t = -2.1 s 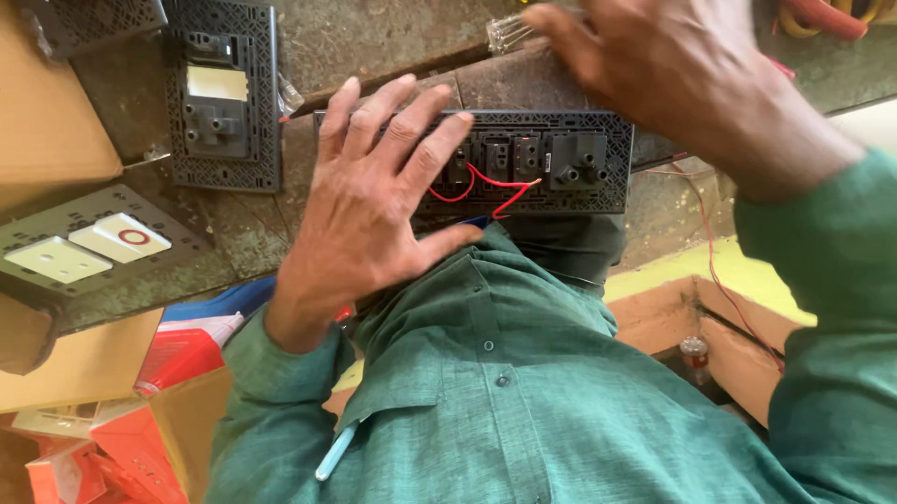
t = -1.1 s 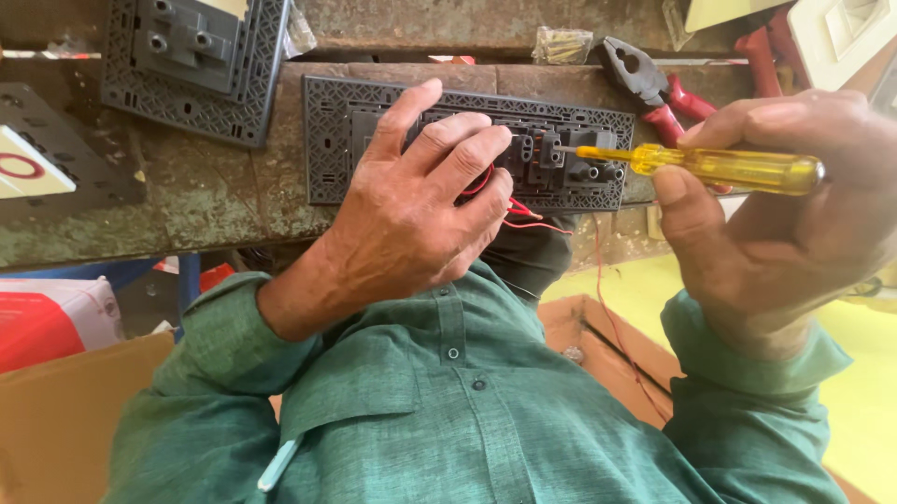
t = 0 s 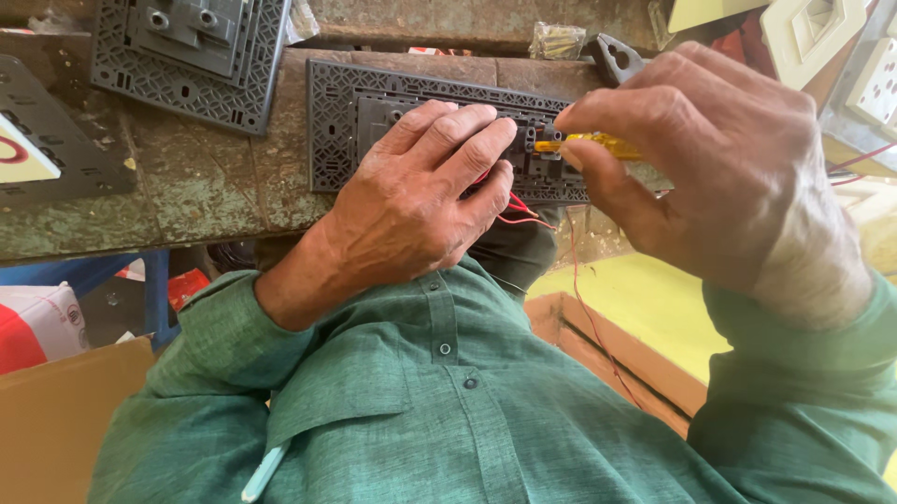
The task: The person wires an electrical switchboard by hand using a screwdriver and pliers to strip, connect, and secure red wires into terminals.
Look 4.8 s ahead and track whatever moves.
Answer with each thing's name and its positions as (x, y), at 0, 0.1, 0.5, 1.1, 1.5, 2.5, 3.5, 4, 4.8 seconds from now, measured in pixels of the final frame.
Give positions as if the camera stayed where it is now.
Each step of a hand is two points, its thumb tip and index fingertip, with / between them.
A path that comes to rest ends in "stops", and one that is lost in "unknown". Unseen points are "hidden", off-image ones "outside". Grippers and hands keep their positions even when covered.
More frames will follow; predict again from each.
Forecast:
yellow screwdriver: (603, 146) (602, 142) (555, 144) (599, 153) (569, 146) (579, 149) (579, 150) (591, 145) (545, 220)
looped red wire: (517, 204) (517, 204) (517, 204) (500, 196) (499, 169) (516, 193) (516, 189) (516, 190) (501, 184)
left hand: (492, 192)/(493, 171) (492, 193)/(495, 170) (492, 188)/(497, 169) (498, 215)/(486, 200) (495, 185)/(493, 161) (514, 202)/(511, 181) (512, 199)/(508, 181) (511, 200)/(506, 177) (501, 193)/(490, 180)
right hand: (571, 140)/(588, 114) (570, 142)/(590, 113) (572, 149)/(568, 122) (577, 172)/(602, 131) (585, 153)/(605, 125) (584, 185)/(564, 124) (573, 185)/(570, 134) (573, 172)/(572, 109) (515, 184)/(524, 173)

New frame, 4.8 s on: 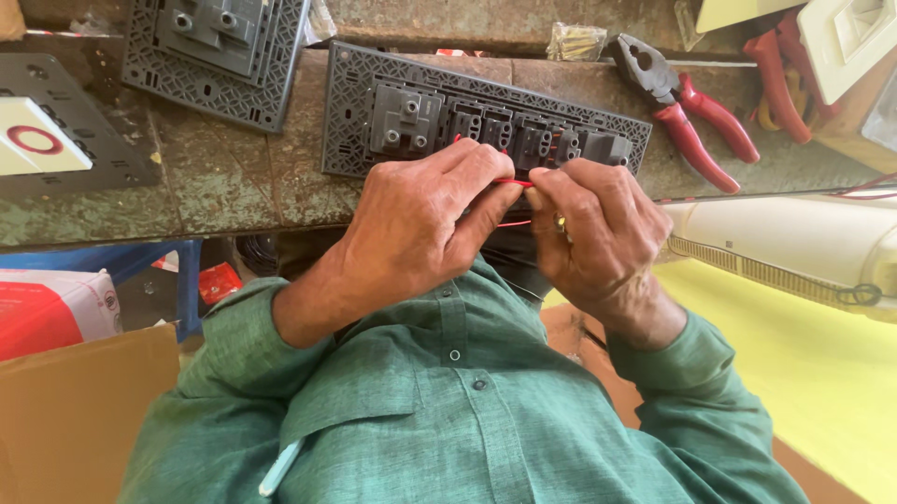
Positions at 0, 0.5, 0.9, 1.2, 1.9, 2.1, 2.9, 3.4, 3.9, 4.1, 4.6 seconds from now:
yellow screwdriver: (562, 221) (557, 205) (547, 202) (584, 194) (580, 203) (577, 203) (677, 208) (723, 155) (687, 139) (673, 144) (609, 151)
looped red wire: (519, 182) (519, 173) (515, 162) (516, 155) (519, 144) (521, 141) (532, 218) stops
left hand: (518, 191)/(507, 178) (515, 190)/(512, 168) (508, 190)/(509, 165) (516, 175)/(512, 157) (520, 175)/(523, 140) (515, 169)/(522, 133) (512, 151)/(517, 138) (513, 161)/(519, 151) stops
right hand: (533, 182)/(543, 172) (533, 174)/(542, 166) (525, 169)/(535, 155) (559, 163)/(579, 122) (550, 174)/(567, 133) (549, 176)/(568, 133) (646, 178)/(645, 170) (682, 166)/(775, 124) (629, 147)/(746, 96) (610, 150)/(723, 99) (586, 156)/(656, 100)

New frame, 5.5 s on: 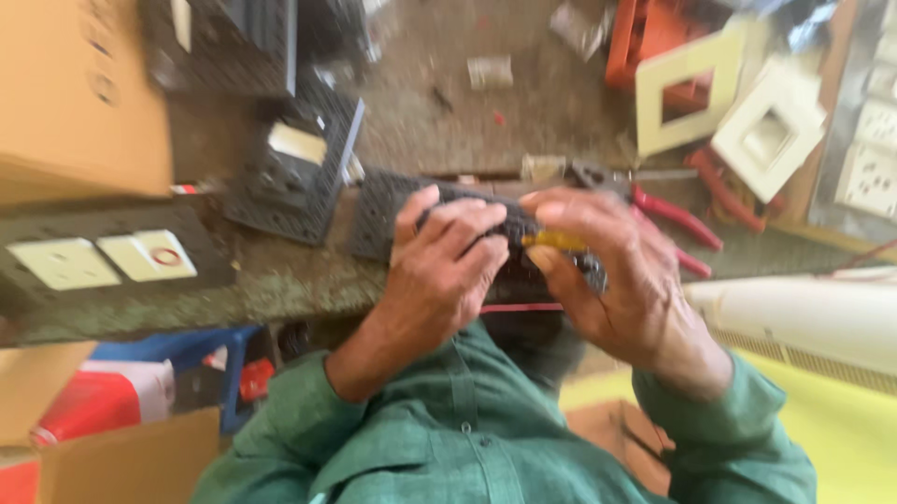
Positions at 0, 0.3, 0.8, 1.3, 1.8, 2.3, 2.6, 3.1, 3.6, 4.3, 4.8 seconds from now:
long black switchboard: (474, 234) (491, 240) (495, 231) (496, 233) (499, 234) (488, 222) (488, 225) (486, 226) (494, 227) (499, 232) (499, 232)
looped red wire: (519, 308) (519, 308) (519, 308) (519, 308) (519, 308) (519, 308) (519, 308) (519, 308) (519, 308) (519, 308) (485, 289)
left hand: (500, 259)/(504, 244) (506, 266)/(508, 250) (509, 248)/(511, 235) (507, 249)/(512, 232) (515, 260)/(509, 224) (511, 250)/(504, 228) (499, 251)/(505, 225) (491, 252)/(499, 227) (500, 265)/(489, 225) (499, 292)/(501, 246) (475, 319)/(474, 304)
right hand: (541, 256)/(556, 207) (543, 262)/(562, 217) (529, 241)/(551, 181) (514, 246)/(548, 197) (558, 220)/(555, 208) (560, 224)/(562, 191) (536, 203)/(541, 176) (486, 196)/(472, 195) (582, 215)/(591, 192) (559, 189)/(570, 175) unknown

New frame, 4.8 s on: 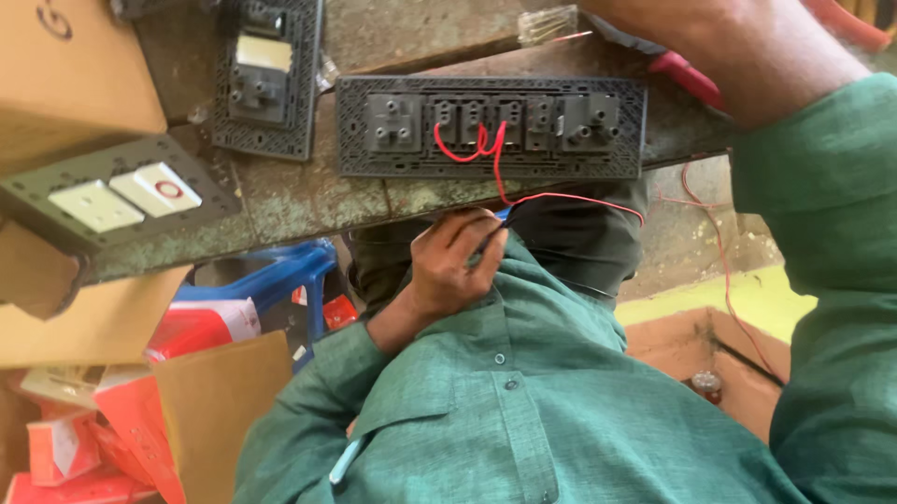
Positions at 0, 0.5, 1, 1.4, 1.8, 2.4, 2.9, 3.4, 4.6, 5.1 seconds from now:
red-handled pliers: (666, 63) (666, 63) (673, 40) (681, 38) (688, 35) (805, 99) (577, 248) (558, 230) (568, 261) (649, 239)
looped red wire: (505, 199) (498, 219) (499, 184) (533, 172) (529, 178) (572, 131) (556, 150) (548, 148) (525, 146) (525, 146)
left hand: (506, 235)/(499, 219) (505, 251)/(519, 244) (479, 226)/(475, 208) (500, 204)/(497, 191) (506, 218)/(499, 208) (536, 124)/(535, 111) (504, 179)/(498, 170) (522, 207)/(510, 198) (485, 220)/(477, 213) (547, 199)/(556, 173)

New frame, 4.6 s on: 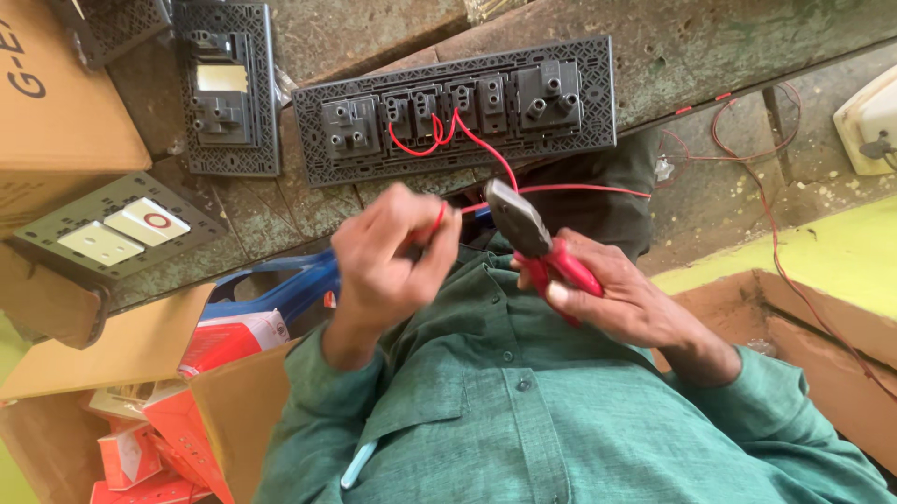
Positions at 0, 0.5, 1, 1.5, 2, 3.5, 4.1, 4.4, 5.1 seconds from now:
red-handled pliers: (541, 252) (618, 222) (561, 198) (548, 200) (549, 201) (544, 172) (662, 111) (599, 217) (500, 246)
looped red wire: (479, 144) (479, 144) (464, 154) (441, 140) (448, 139) (461, 139) (455, 129) stops
cut length of red wire: (540, 189) (535, 181) (516, 195) (478, 191) (481, 184) (481, 222) (479, 214) (430, 219) (414, 264)
left hand: (456, 217)/(444, 211) (516, 189)/(518, 163) (514, 182)/(510, 162) (505, 185)/(494, 176) (507, 192)/(494, 178) (458, 161)/(465, 180) (405, 242)/(419, 226) (462, 258)/(448, 235) (388, 251)/(384, 230)
right hand: (548, 293)/(524, 259) (628, 285)/(577, 229) (560, 254)/(543, 232) (546, 226)/(559, 168) (547, 222)/(564, 165) (561, 220)/(529, 202) (652, 193)/(598, 124) (599, 279)/(561, 226) (516, 296)/(488, 253)

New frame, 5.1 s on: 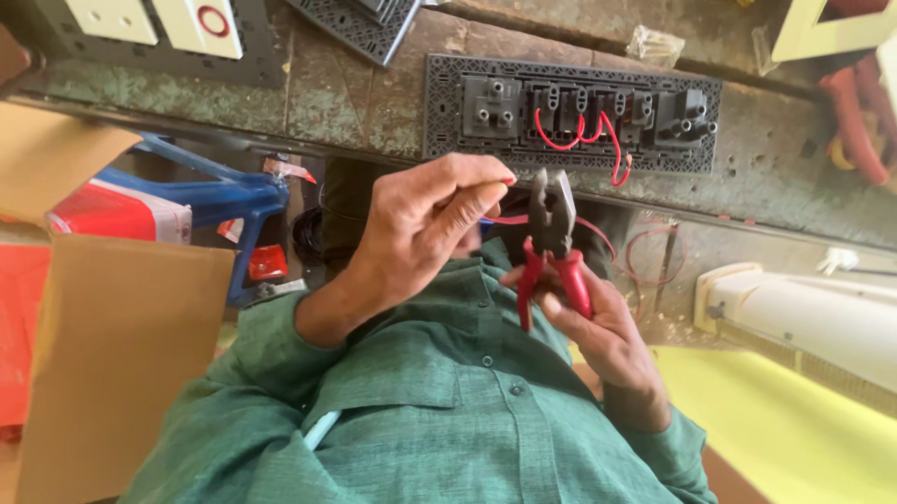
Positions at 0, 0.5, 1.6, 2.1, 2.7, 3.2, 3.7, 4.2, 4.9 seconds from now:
yellow screwdriver: hidden outside outside outside outside outside outside (598, 342) hidden
red-handled pliers: (551, 249) (538, 220) (540, 242) (549, 266) (775, 141) (795, 138) (819, 134) (849, 128) (849, 128)
cut length of red wire: (516, 218) (505, 205) (582, 210) (599, 238) (560, 208) (582, 194) (580, 202) (584, 220) (596, 204)
left hand: (498, 192)/(507, 170) (499, 189)/(498, 184) (507, 228)/(509, 218) (507, 250)/(491, 260) (509, 190)/(513, 185) (509, 150)/(516, 142) (520, 164)/(531, 154) (571, 260)/(576, 246) (548, 260)/(564, 243)
right hand: (545, 300)/(529, 250) (525, 261)/(528, 219) (528, 282)/(550, 221) (562, 310)/(533, 270) (739, 183)/(804, 141) outside outside (588, 249)/(600, 229) (582, 241)/(579, 258)

